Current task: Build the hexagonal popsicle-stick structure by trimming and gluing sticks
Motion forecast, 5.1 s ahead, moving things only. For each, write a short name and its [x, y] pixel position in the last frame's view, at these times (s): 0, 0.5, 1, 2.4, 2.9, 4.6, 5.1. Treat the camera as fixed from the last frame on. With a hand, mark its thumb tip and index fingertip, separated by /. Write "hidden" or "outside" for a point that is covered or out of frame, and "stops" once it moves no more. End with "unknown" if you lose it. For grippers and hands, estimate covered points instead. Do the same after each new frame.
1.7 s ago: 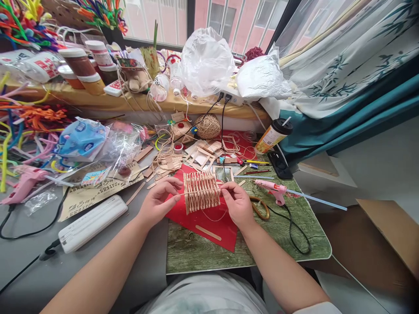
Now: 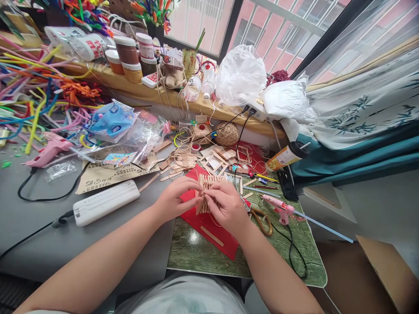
woven popsicle-stick structure: [206, 191] [208, 191] [215, 193] [216, 194] [215, 193] [216, 192] [212, 191]
pink hot glue gun: [280, 208] [280, 208] [280, 208] [280, 208] [280, 208] [284, 216] [243, 213]
right hand: [209, 197]/[202, 196] [210, 196]/[203, 193] [235, 199]/[231, 191] [236, 198]/[232, 195] [243, 197]/[237, 194] [270, 219]/[263, 217] [233, 219]/[225, 202]

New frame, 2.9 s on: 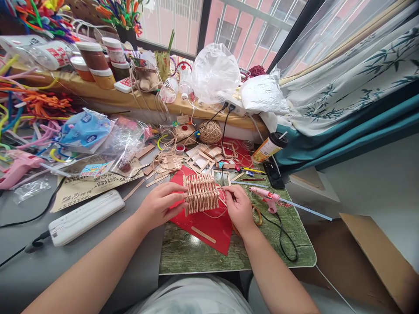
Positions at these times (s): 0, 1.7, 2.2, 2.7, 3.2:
pink hot glue gun: [268, 197] [268, 206] [225, 209] [220, 209] [216, 209]
right hand: [228, 192]/[223, 191] [255, 210]/[250, 209] [216, 216]/[209, 200] unknown

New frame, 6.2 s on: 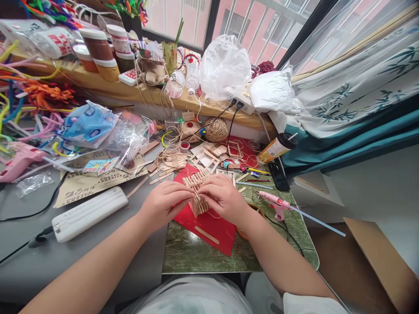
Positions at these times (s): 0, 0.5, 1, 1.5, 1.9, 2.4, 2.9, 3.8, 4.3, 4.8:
left hand: [187, 200]/[195, 197] [185, 204]/[194, 200] [186, 205]/[192, 201] [186, 206]/[193, 195] [182, 201]/[186, 202] [179, 190]/[177, 190] [164, 172]/[161, 174] [165, 173]/[162, 176] [171, 175]/[168, 176] [166, 167]/[163, 178]
right hand: [203, 195]/[198, 196] [204, 197]/[199, 198] [204, 197]/[199, 198] [207, 197]/[201, 195] [225, 191]/[220, 181] [223, 189]/[219, 182] [222, 190]/[219, 185] stops

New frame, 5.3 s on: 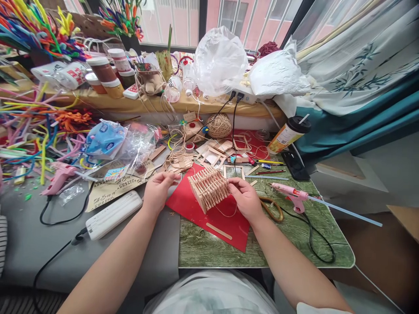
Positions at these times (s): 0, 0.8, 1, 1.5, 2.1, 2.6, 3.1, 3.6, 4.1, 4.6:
woven popsicle-stick structure: [209, 188] [209, 188] [210, 188] [209, 188] [201, 188] [201, 189] [200, 189] stops
left hand: [177, 176]/[173, 180] [207, 198]/[199, 169] [206, 201]/[198, 170] [200, 186]/[198, 172] [205, 205]/[193, 170] [206, 206]/[193, 171] [206, 205]/[194, 170] [200, 193]/[194, 171] [197, 192]/[194, 172] [170, 172]/[176, 173]
right hand: [228, 184]/[226, 183] [231, 184]/[227, 184] [233, 184]/[229, 183] [232, 184]/[228, 183] [205, 193]/[203, 195] stops

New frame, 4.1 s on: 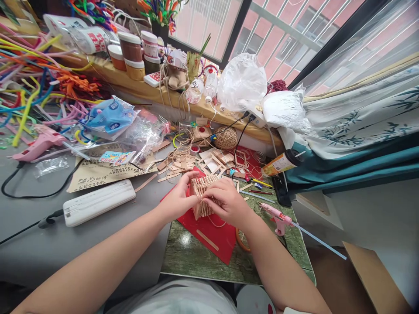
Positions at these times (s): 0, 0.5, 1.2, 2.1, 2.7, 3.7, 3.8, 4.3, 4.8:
left hand: [200, 196]/[200, 175] [181, 170]/[184, 172] [194, 200]/[204, 195] [175, 168]/[177, 166] [192, 181]/[187, 178] [194, 205]/[203, 199] [197, 206]/[201, 203] [199, 205]/[195, 181] [203, 209]/[197, 172]

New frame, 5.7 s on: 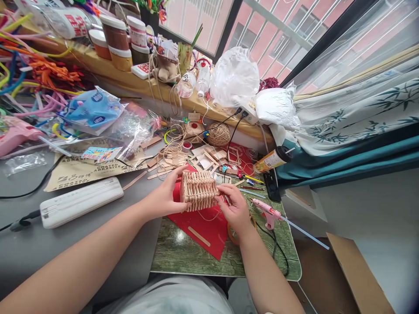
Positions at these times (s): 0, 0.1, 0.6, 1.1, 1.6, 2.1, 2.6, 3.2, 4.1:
woven popsicle-stick structure: [198, 190] [199, 191] [198, 192] [198, 191] [197, 188] [196, 188] [196, 187] [194, 190] [190, 190]
right hand: [218, 198]/[216, 189] [217, 200]/[217, 188] [221, 198]/[222, 194] [221, 198]/[220, 195] [201, 211]/[195, 196] [198, 213]/[189, 203] [201, 215]/[196, 201] [191, 197]/[191, 203] [188, 197]/[187, 199]

